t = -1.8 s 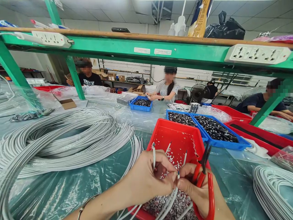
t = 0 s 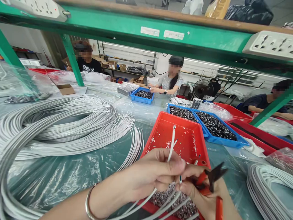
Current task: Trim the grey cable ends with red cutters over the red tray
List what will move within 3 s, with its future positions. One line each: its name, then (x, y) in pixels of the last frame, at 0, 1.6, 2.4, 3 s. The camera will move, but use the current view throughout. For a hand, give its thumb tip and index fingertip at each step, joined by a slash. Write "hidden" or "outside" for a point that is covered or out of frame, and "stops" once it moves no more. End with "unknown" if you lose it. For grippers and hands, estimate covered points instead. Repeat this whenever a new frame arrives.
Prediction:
red-handled cutters: (212, 182) hidden (224, 168) (237, 183)
bunch of grey cables: (165, 186) (167, 167) (185, 186) (186, 190)
left hand: (189, 163)/(182, 169) (179, 149)/(179, 156) (196, 179)/(189, 191) (199, 180)/(192, 198)

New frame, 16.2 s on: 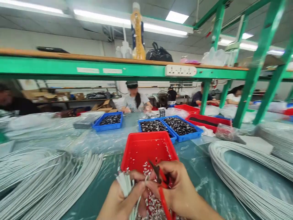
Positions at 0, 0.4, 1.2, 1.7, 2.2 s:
red-handled cutters: (160, 178) (155, 170) (157, 169) (165, 164) (171, 165)
bunch of grey cables: (130, 193) (127, 197) (127, 200) (135, 204) outside
left hand: (148, 180)/(143, 189) (146, 182)/(142, 189) (147, 183)/(142, 190) (154, 190)/(146, 186) (156, 202)/(156, 197)
right hand: (144, 192)/(159, 193) (142, 186)/(152, 181) (141, 185)/(151, 181) (150, 177)/(157, 176) (175, 169)/(161, 165)

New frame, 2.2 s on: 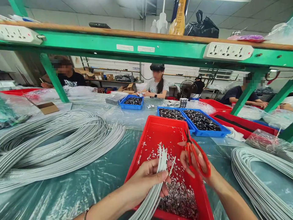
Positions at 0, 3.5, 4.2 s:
red-handled cutters: (191, 149) (200, 174) (191, 168)
bunch of grey cables: (158, 183) (160, 186) (166, 184)
left hand: (171, 171)/(170, 168) (174, 176)/(172, 186) (173, 183)/(173, 189)
right hand: (196, 152)/(180, 146) (196, 180)/(190, 169) (180, 175)/(186, 189)

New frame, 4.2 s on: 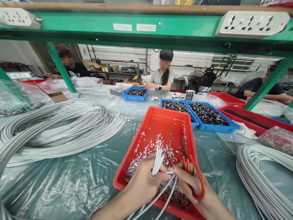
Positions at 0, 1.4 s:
right hand: (173, 167)/(178, 181) (173, 176)/(171, 182)

